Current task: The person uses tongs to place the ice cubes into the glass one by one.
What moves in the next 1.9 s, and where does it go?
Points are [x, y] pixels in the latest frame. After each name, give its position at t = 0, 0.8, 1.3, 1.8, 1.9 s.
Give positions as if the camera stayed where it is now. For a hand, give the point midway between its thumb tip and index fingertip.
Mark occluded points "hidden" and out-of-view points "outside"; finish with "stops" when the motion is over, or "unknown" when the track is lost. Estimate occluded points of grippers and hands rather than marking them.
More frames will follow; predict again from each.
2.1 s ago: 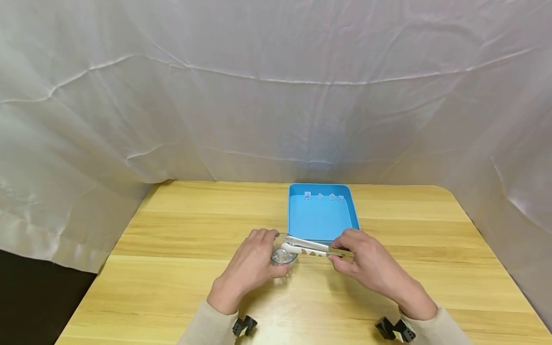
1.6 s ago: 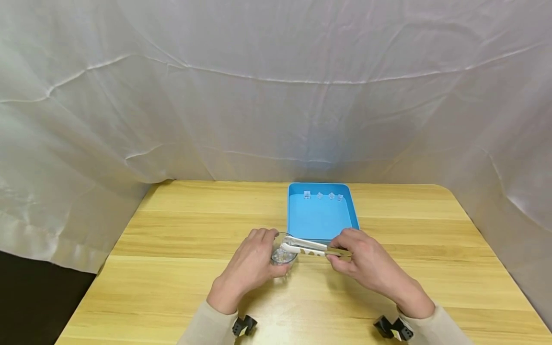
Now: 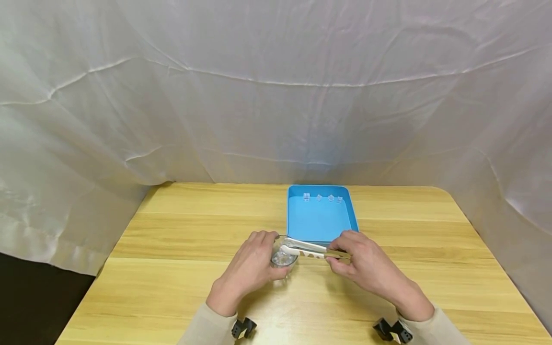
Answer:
white-tipped metal tongs: [314, 249] [314, 249] [322, 237] [345, 213] hidden
right hand: [329, 257] [329, 256] [336, 244] [358, 225] unknown

